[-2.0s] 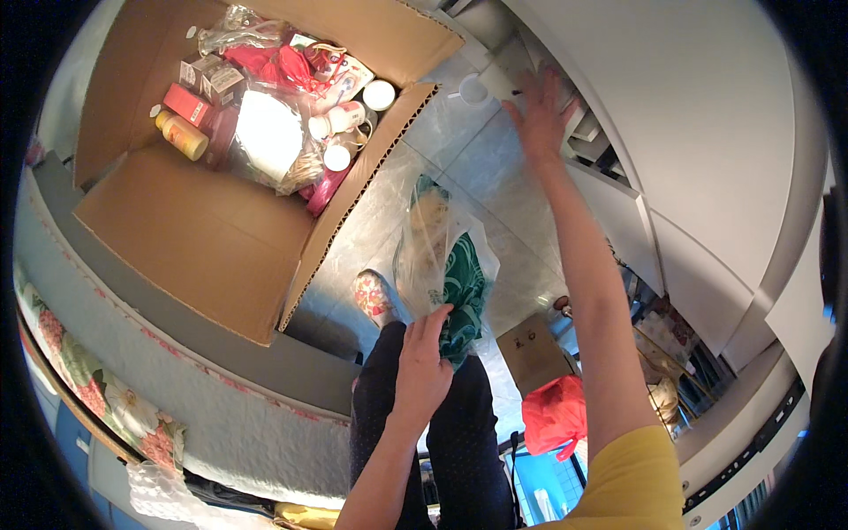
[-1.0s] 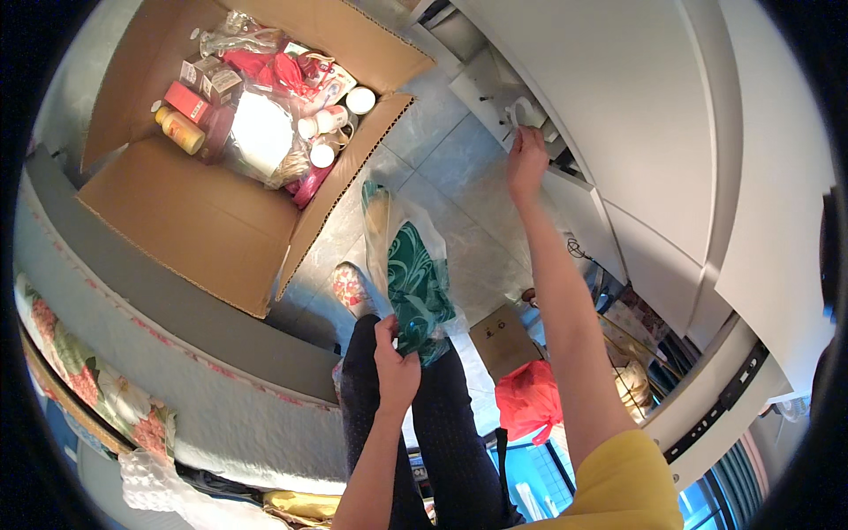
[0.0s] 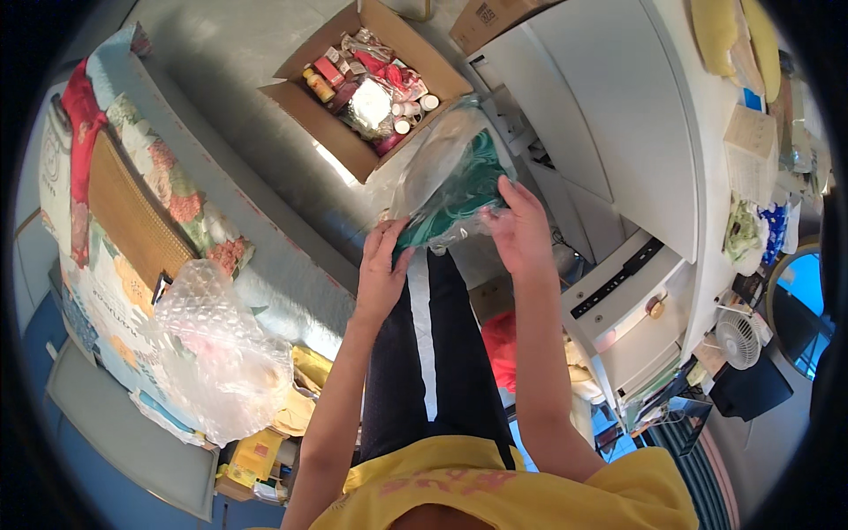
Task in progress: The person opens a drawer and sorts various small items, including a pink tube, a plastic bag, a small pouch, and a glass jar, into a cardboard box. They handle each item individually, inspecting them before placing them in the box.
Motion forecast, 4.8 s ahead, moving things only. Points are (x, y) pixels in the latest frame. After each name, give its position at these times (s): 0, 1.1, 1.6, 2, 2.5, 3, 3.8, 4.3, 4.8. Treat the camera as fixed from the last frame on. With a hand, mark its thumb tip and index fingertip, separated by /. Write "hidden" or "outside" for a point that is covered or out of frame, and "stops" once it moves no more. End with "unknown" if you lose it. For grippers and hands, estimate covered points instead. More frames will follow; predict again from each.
green and clear plastic zip bag: (450, 179) (474, 244) (402, 270) (442, 248) (462, 251) (477, 282) (479, 274) (488, 268) (465, 278)
small clear bag of beige lumps: hidden (447, 211) (385, 282) (416, 265) (439, 245) (453, 234) (451, 235) (458, 223) (430, 232)
left hand: (413, 253)/(401, 215) (463, 295)/(457, 290) (346, 276)/(349, 281) (384, 274)/(386, 279) (431, 272)/(427, 274) (520, 379)/(529, 365) (524, 367)/(529, 351) (533, 382)/(540, 369) (526, 387)/(534, 372)
right hand: (505, 176)/(499, 177) (539, 227)/(529, 236) (462, 285)/(468, 288) (516, 274)/(523, 261) (458, 294)/(452, 286) (443, 251)/(458, 246) (460, 249)/(474, 239) (467, 225)/(468, 231) (447, 242)/(442, 241)

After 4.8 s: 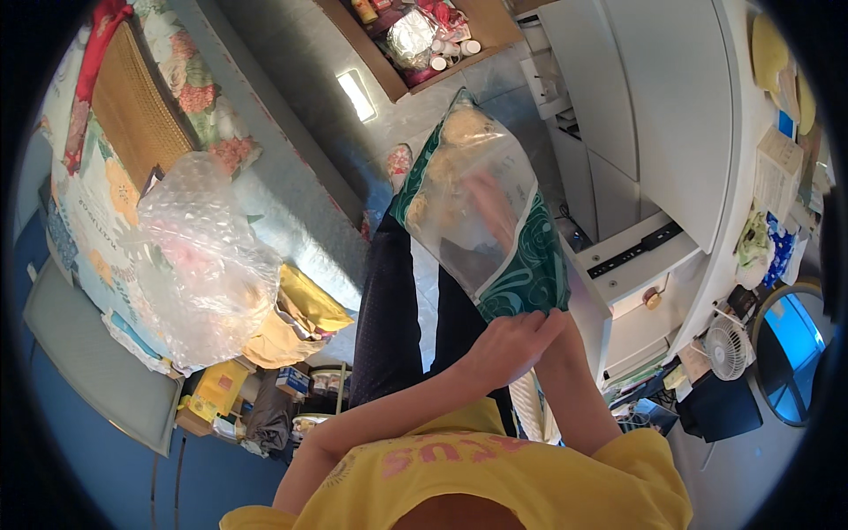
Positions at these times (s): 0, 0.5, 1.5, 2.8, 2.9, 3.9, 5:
small clear bag of beige lumps: (450, 166) (440, 176) (462, 165) (467, 174) (468, 175) (454, 178) (462, 174)
left hand: (538, 335)/(551, 318) (529, 341)/(539, 324) (524, 323)/(537, 305) (528, 331)/(541, 313) (529, 332)/(543, 314) (530, 346)/(542, 331) (537, 343)/(537, 336)
right hand: (466, 178)/(460, 177) (451, 178)/(443, 178) (498, 179)/(481, 175) (499, 183)/(481, 180) (499, 184)/(482, 182) (449, 191)/(459, 189) (480, 193)/(487, 181)

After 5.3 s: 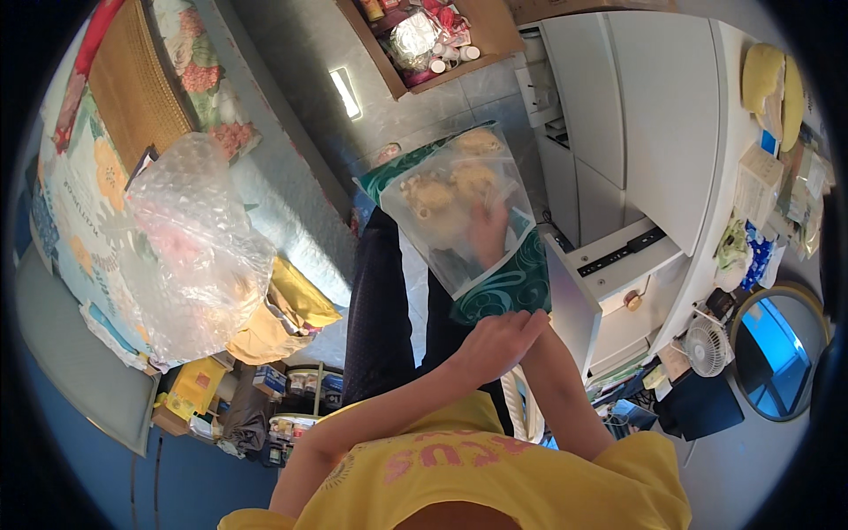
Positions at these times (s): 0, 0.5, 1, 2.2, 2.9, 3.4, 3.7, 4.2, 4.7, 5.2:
green and clear plastic zip bag: (466, 223) (450, 203) (478, 241) (491, 192) (450, 195) (498, 240) (494, 246) (494, 286) (513, 272) (502, 333)
small clear bag of beige lumps: (453, 179) (443, 188) (479, 220) (472, 269) (471, 255) (483, 239) (480, 252) (496, 244) (517, 233) (488, 326)
left hand: (528, 332)/(533, 322) (506, 267)/(500, 263) (433, 201)/(427, 208) (431, 184)/(427, 195) (497, 253)/(484, 246) (482, 278)/(468, 267) (524, 283)/(513, 269) (593, 342)/(589, 330) (545, 387)/(535, 376) (529, 291)/(482, 314)
right hand: (476, 199)/(481, 188) (462, 229)/(467, 215) (521, 249)/(510, 215) (482, 263)/(468, 231) (476, 251)/(471, 237) (504, 254)/(501, 239) (491, 255)/(493, 238) (509, 257)/(498, 231) (464, 180)/(465, 171) (467, 357)/(446, 335)

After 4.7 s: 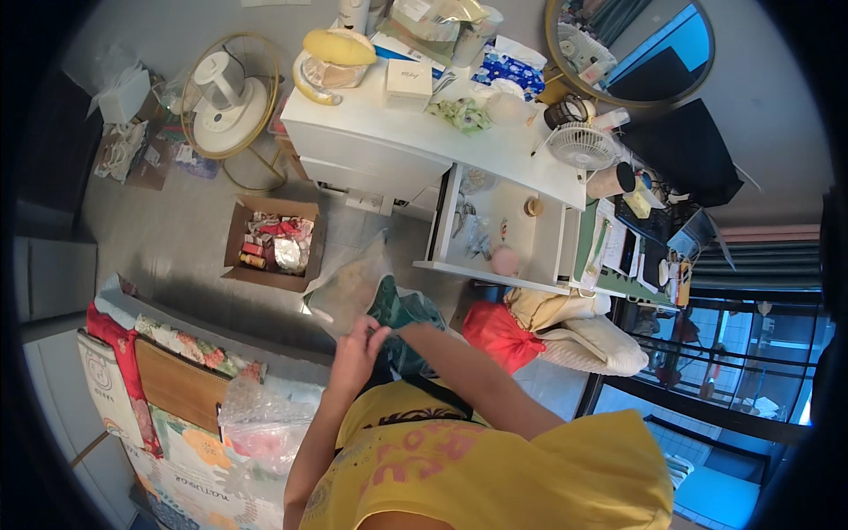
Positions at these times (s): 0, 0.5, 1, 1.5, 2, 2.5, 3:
green and clear plastic zip bag: (374, 302) (352, 328) (329, 293) (372, 309) (364, 303) (354, 315) (313, 274)
small clear bag of beige lumps: (350, 289) (340, 331) (361, 319) (378, 310) (351, 303) (330, 304) (301, 305)
left hand: (387, 328)/(375, 328) (288, 307)/(293, 325) (333, 304)/(330, 314) (405, 315)/(391, 318) (434, 317)/(416, 318) (323, 312)/(326, 325) (260, 316)/(268, 311)
right hand: (338, 292)/(344, 287) (374, 354)/(374, 357) (341, 311)/(345, 307) (374, 312)/(370, 297) (340, 306)/(337, 289) (360, 335)/(357, 321) (368, 301)/(375, 300)

